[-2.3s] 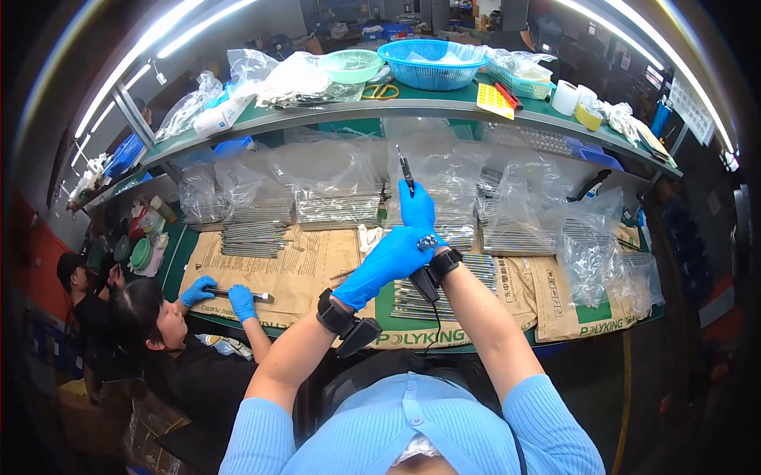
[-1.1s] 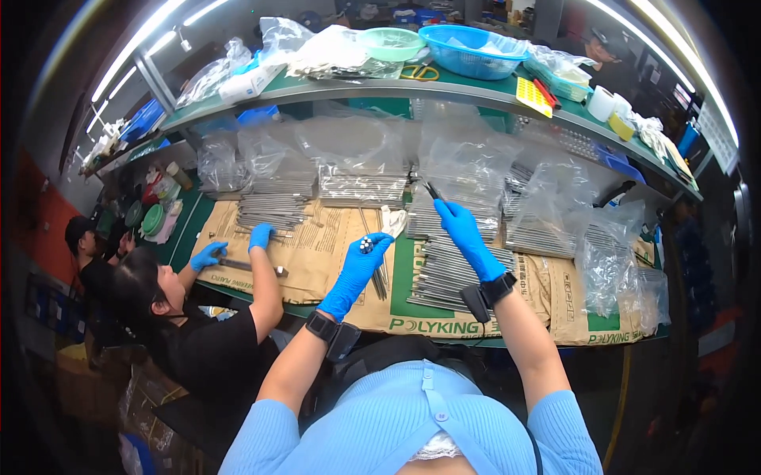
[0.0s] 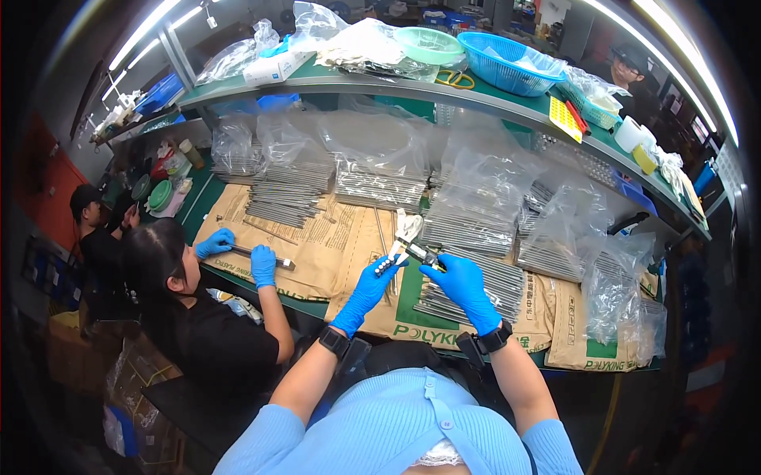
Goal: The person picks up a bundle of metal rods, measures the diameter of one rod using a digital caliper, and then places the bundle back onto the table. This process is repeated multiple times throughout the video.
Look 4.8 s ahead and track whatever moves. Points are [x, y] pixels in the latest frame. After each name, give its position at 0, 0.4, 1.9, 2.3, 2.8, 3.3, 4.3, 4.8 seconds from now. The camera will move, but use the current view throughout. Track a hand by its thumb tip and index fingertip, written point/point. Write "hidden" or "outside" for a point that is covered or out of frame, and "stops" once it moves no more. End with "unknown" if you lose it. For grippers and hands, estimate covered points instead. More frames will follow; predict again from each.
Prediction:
digital caliper: [422, 254] [422, 253] [413, 255] [411, 251] [408, 235] [404, 251] [413, 249] [397, 238]
bundle of steel rods: [385, 266] [387, 269] [382, 271] [379, 268] [373, 273] [373, 263] [372, 269] [369, 271]
left hand: [397, 268]/[400, 258] [399, 272]/[403, 260] [394, 270]/[391, 254] [391, 268]/[389, 254] [388, 272]/[389, 257] [389, 264]/[381, 248] [388, 274]/[386, 258] [386, 276]/[385, 257]
right hand: [423, 271]/[440, 268] [426, 270]/[443, 268] [415, 272]/[438, 272] [414, 271]/[436, 270] [410, 251]/[433, 251] [406, 266]/[427, 263] [416, 267]/[441, 268] [399, 251]/[423, 248]

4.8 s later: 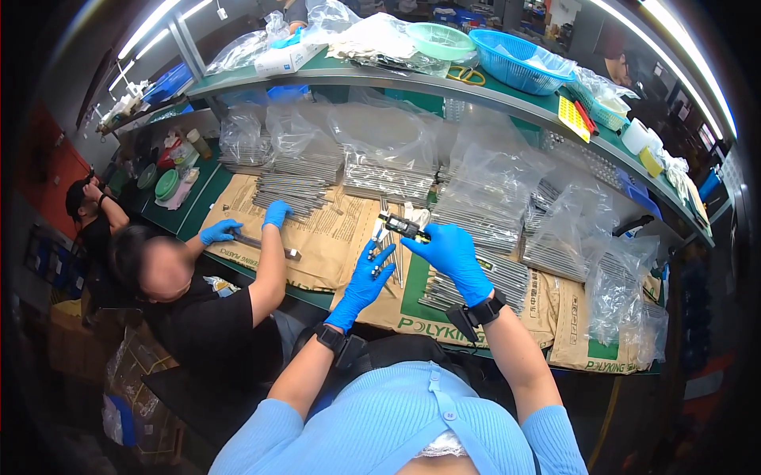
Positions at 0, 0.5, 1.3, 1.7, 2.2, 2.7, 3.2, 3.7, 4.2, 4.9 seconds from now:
digital caliper: [405, 228] [408, 246] [412, 251] [418, 247] [415, 223] [412, 247] [413, 253] [434, 227] [451, 222] [573, 303]
bundle of steel rods: [376, 261] [376, 257] [381, 261] [381, 260] [378, 264] [385, 253] [387, 253] [372, 255] [396, 244] [487, 264]
left hand: [393, 266]/[393, 248] [392, 260]/[383, 238] [399, 264]/[390, 247] [397, 266]/[393, 250] [396, 269]/[397, 246] [400, 257]/[390, 232] [406, 261]/[396, 235] [390, 268]/[395, 254] [405, 257]/[416, 252] [519, 281]/[519, 281]
right hand: [408, 242]/[431, 240] [411, 262]/[433, 261] [414, 267]/[439, 267] [421, 263]/[446, 266] [416, 240]/[443, 240] [415, 264]/[438, 263] [417, 270]/[441, 271] [434, 245]/[461, 249] [453, 238]/[468, 243] [570, 310]/[570, 325]

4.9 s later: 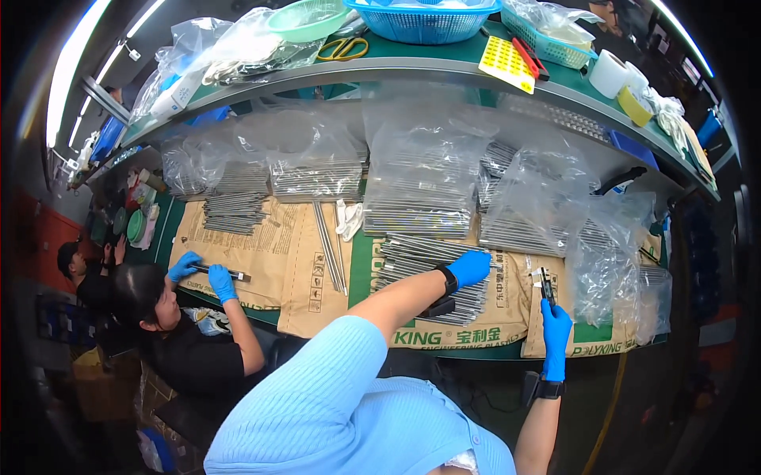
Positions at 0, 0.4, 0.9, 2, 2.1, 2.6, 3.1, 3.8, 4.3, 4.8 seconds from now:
digital caliper: [548, 291] [536, 274] [519, 290] [415, 266] [400, 269] [385, 261] [348, 253] [350, 258] [338, 252] [345, 259]
bundle of steel rods: [329, 247] [329, 247] [327, 240] [302, 249] [304, 259] [311, 264] [313, 276] [318, 278] [317, 286] [312, 276]
left hand: [483, 267]/[483, 266] [367, 245]/[364, 239] [337, 242]/[323, 235] [315, 242]/[318, 245] [315, 250]/[318, 249] [319, 251]/[323, 244] [326, 272]/[333, 263] [333, 276]/[340, 264] [334, 281]/[333, 262] [332, 274]/[333, 259]
right hand: [544, 301]/[547, 316] [533, 284]/[537, 300] [517, 303]/[524, 311] [423, 285]/[437, 288] [403, 286]/[419, 286] [384, 279]/[403, 278] [349, 272]/[375, 267] [354, 275]/[386, 274] [343, 271]/[373, 264] [347, 278]/[376, 273]

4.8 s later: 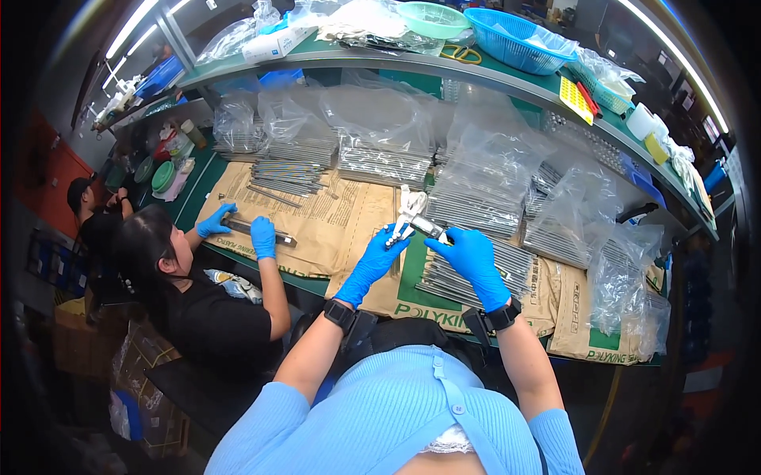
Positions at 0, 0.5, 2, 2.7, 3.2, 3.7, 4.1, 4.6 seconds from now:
digital caliper: [427, 227] [428, 226] [420, 234] [425, 210] [412, 226] [414, 230] [429, 213] [413, 225]
bundle of steel rods: [391, 239] [395, 240] [389, 243] [387, 249] [386, 233] [386, 237] [377, 245] [378, 238]
left hand: [407, 241]/[408, 229] [411, 241]/[407, 226] [407, 245]/[402, 232] [402, 252]/[404, 239] [401, 237]/[388, 217] [404, 243]/[395, 223] [394, 251]/[395, 232] [392, 241]/[386, 219]
right hand: [429, 243]/[451, 245] [432, 243]/[457, 246] [423, 251]/[449, 254] [426, 228]/[452, 230] [417, 244]/[441, 245] [417, 247]/[443, 250] [429, 231]/[456, 233] [414, 241]/[438, 240]

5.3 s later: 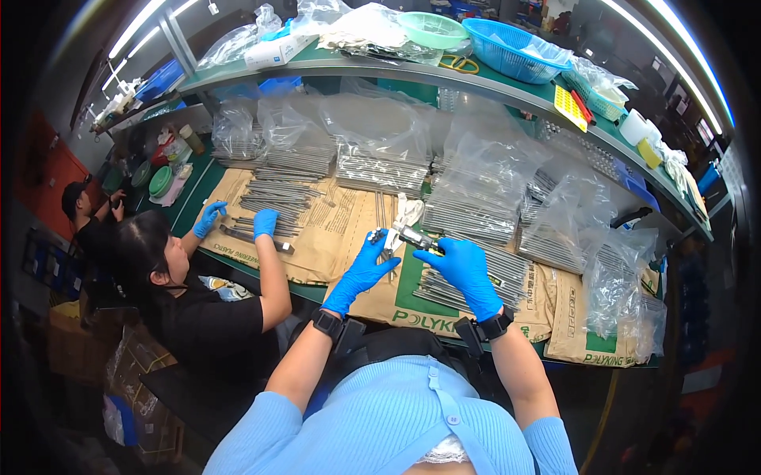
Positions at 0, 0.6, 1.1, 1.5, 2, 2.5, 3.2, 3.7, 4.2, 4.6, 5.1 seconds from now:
digital caliper: [415, 237] [434, 224] [567, 288] [561, 297] [545, 285] [521, 280] [443, 239] [422, 239] [433, 232] [427, 225] [424, 233]
bundle of steel rods: [378, 240] [393, 239] [469, 266] [479, 267] hidden hidden hidden hidden hidden hidden hidden
bundle of steel rods: [384, 226] [384, 226] [384, 226] [384, 226] [391, 232] [386, 238] [389, 249] [389, 251] [391, 253] [400, 258] [392, 242]
left hand: [395, 258]/[389, 231] [402, 254]/[412, 246] [493, 278]/[491, 277] [504, 277]/[506, 276] [388, 243]/[381, 237] [392, 241]/[396, 247] [401, 251]/[404, 241] [402, 250]/[406, 242] [401, 255]/[405, 246] [410, 258]/[412, 244] [409, 244]/[402, 224]
right hand: [418, 256]/[445, 258] [438, 239]/[453, 242] [560, 297]/[563, 309] [558, 308]/[560, 321] [543, 293]/[547, 306] [521, 291]/[528, 300] [442, 258]/[459, 258] [423, 256]/[444, 258] [433, 251]/[456, 254] [429, 242]/[450, 242] [427, 249]/[448, 251]

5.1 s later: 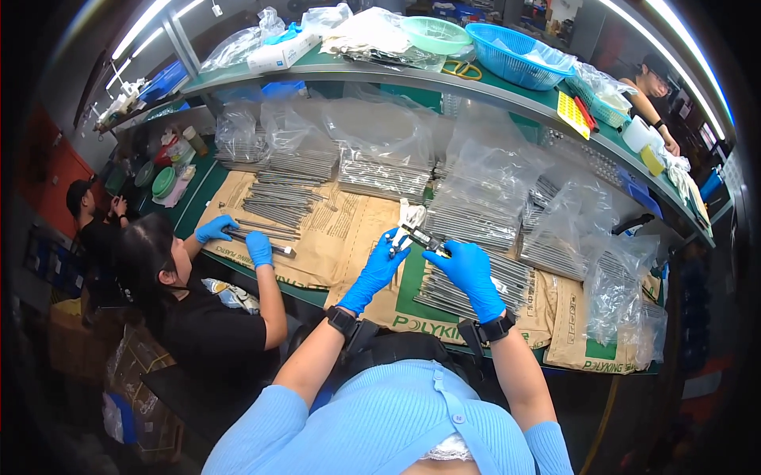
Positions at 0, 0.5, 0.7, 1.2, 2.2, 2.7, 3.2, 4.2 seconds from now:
digital caliper: [424, 240] [435, 236] [439, 227] [429, 235] [432, 232] [493, 235] [561, 301] [541, 308]
bundle of steel rods: [392, 249] [386, 257] [384, 262] [386, 248] [371, 257] [410, 260] [483, 263] hidden
left hand: [409, 250]/[402, 230] [403, 263]/[401, 241] [402, 265]/[404, 252] [403, 254]/[402, 237] [393, 269]/[392, 251] [409, 273]/[421, 270] [483, 275]/[484, 274] [389, 257]/[383, 255]
right hand: [427, 256]/[448, 258] [438, 254]/[460, 257] [440, 247]/[463, 248] [426, 252]/[448, 251] [434, 251]/[457, 254] [491, 250]/[501, 258] [558, 310]/[560, 325] [538, 317]/[542, 329]

